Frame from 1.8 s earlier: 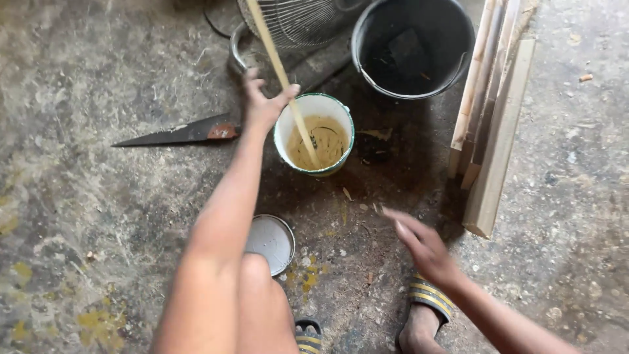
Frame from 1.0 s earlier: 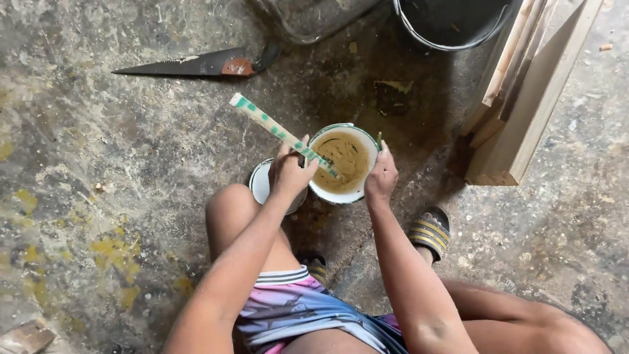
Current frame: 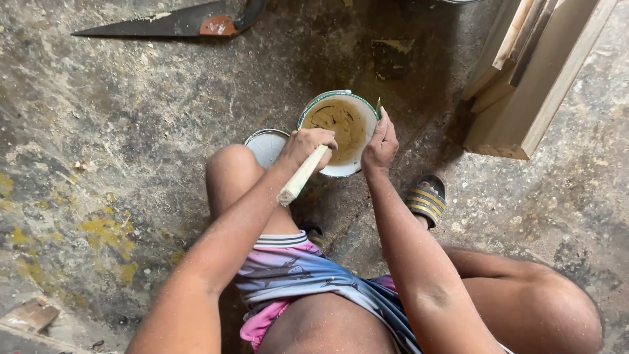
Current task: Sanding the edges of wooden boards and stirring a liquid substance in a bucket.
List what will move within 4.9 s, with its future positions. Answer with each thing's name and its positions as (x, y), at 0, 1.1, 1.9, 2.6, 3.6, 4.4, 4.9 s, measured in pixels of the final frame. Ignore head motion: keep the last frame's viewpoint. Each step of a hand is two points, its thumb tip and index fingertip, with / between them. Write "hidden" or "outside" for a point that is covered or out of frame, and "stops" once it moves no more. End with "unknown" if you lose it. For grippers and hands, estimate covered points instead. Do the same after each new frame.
long wooden stick with green marks: (307, 170) (295, 163) (331, 114) (298, 95) (284, 272) (310, 270) (275, 165)
green-rimmed can of tan filler: (339, 133) (337, 133) (344, 135) (342, 127) (362, 159) stops
flat metal scraper blade: (378, 108) (377, 107) (376, 103) (383, 99) (377, 169) (382, 174) (590, 284)
left hand: (329, 147)/(334, 151) (328, 145)/(332, 139) (342, 134)/(350, 138) (326, 129)/(338, 126) (317, 242)/(328, 240) (340, 238)/(355, 238) (340, 177)/(318, 162)
right hand: (383, 117)/(381, 103) (382, 118)/(378, 103) (381, 113)/(376, 99) (387, 109)/(385, 94) (394, 151)/(389, 145) (393, 152)/(386, 152) outside/(593, 258)

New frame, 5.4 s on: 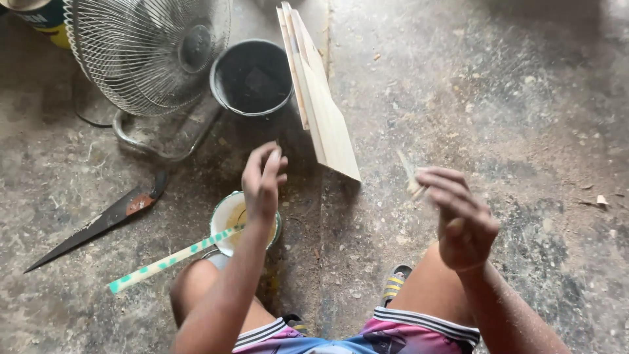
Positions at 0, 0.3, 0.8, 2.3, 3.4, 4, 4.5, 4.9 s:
flat metal scraper blade: (409, 171) (481, 183) (430, 183) (348, 133) (336, 130) (357, 156) (354, 148) (388, 146)
pale rectangular wooden board: (332, 126) (315, 125) (349, 194) (381, 198) stops
left hand: (276, 151)/(275, 145) (306, 110)/(268, 96) (365, 206)/(340, 177) (346, 131)/(337, 120) (333, 124)/(351, 144) stops
right hand: (455, 225)/(424, 195) (523, 187)/(507, 174) (471, 176)/(449, 167) (347, 156)/(335, 138) (346, 134)/(350, 138) (362, 168)/(363, 170) (356, 176)/(344, 159) (382, 171)/(370, 162)

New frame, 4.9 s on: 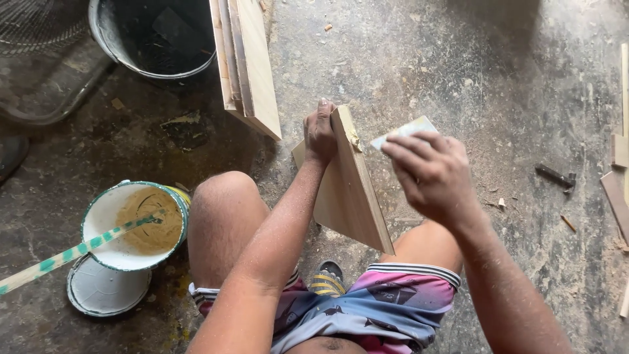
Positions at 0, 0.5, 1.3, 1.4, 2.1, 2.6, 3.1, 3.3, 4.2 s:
flat metal scraper blade: (406, 133) (359, 143) (373, 166) (383, 171) (361, 151) (408, 203) (397, 187) (419, 193) (427, 231)
right hand: (396, 159)/(383, 148) (368, 152)/(364, 157) (383, 197)/(369, 173) (386, 204)/(373, 181) (375, 155)/(373, 163) (417, 234)/(398, 223) (389, 223)/(379, 201) (402, 226)/(390, 206) (408, 272)/(399, 249)

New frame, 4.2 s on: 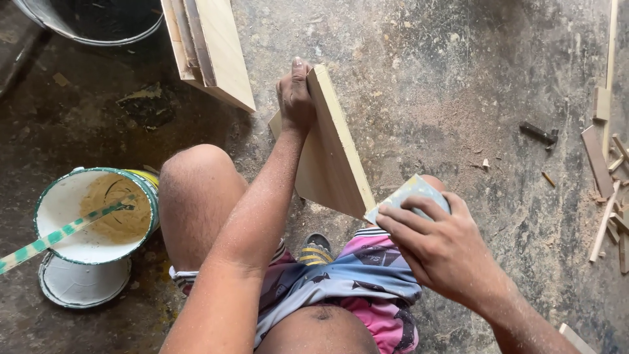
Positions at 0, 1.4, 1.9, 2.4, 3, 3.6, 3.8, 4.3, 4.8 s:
flat metal scraper blade: (409, 198) (413, 204) (416, 216) (456, 215) (438, 175) (392, 180) (397, 174) (407, 160) (425, 161)
pale rectangular wooden board: (328, 150) (331, 150) (330, 156) (336, 168) (366, 184) (290, 101) (306, 105) (320, 99) (354, 167)
left hand: (295, 64)/(311, 90) (297, 63)/(309, 92) (302, 73)/(292, 57) (335, 259)/(371, 201) (339, 136)/(359, 122) (270, 0)/outside (269, 40)/(310, 12) (327, 110)/(346, 96) (328, 125)/(342, 106)
right hand: (391, 241)/(381, 218) (387, 248)/(381, 222) (441, 252)/(421, 229) (474, 227)/(466, 202) (459, 174)/(452, 159) (409, 178)/(397, 161) (415, 174)/(402, 158) (427, 157)/(417, 145) (455, 163)/(444, 141)

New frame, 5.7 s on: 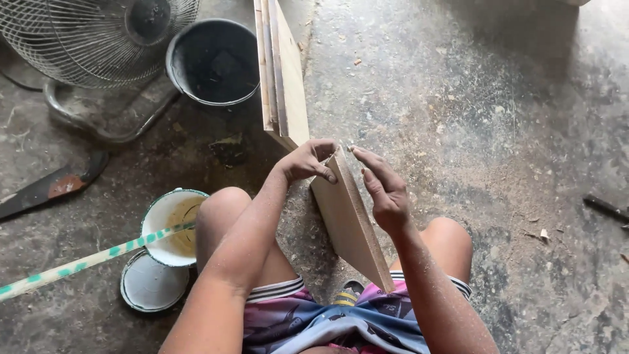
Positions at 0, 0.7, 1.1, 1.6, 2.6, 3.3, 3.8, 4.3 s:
flat metal scraper blade: (354, 151) (379, 152) (366, 134) (362, 131) (383, 133) (368, 134) (393, 185) (372, 189)
pale rectangular wooden board: (351, 218) (329, 215) (329, 215) (327, 214) (330, 210) (323, 210) (329, 206) (336, 209)
right hand: (366, 171)/(353, 150) (365, 178)/(355, 162) (359, 158)/(352, 152) (361, 155)/(353, 155) (363, 164)/(347, 150) (358, 159)/(350, 149) (370, 221)/(363, 203) (382, 220)/(367, 203)

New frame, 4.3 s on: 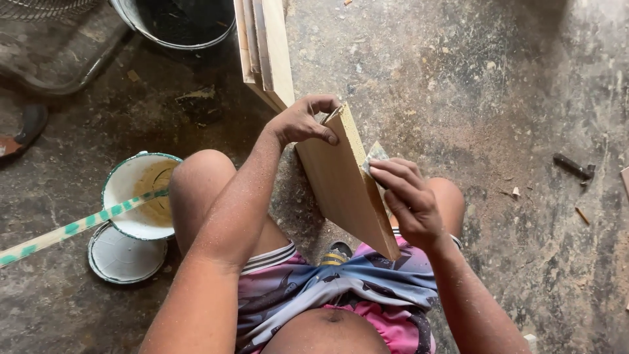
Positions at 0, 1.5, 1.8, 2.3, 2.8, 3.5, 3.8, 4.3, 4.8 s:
long wooden stick with green marks: (75, 227) (75, 227) (75, 227) (75, 227) (57, 235) (85, 245) outside outside outside
flat metal scraper blade: (376, 158) (418, 188) (424, 186) (417, 165) (319, 143) (242, 177) (144, 214) (140, 256) (123, 264)
pale rectangular wooden board: (347, 185) (349, 184) (266, 236) stops
left hand: (338, 146)/(342, 121) (341, 146)/(347, 110) (326, 171)/(275, 80) (63, 280)/(25, 297) (45, 229)/(59, 229) (63, 248)/(82, 249) outside outside outside
right hand: (385, 192)/(369, 173) (427, 222)/(420, 197) (436, 199)/(430, 174) (437, 174)/(425, 146) (349, 142)/(328, 116) (266, 167)/(243, 143) (152, 185)/(141, 182) (117, 227)/(150, 223) (136, 225)/(122, 231)

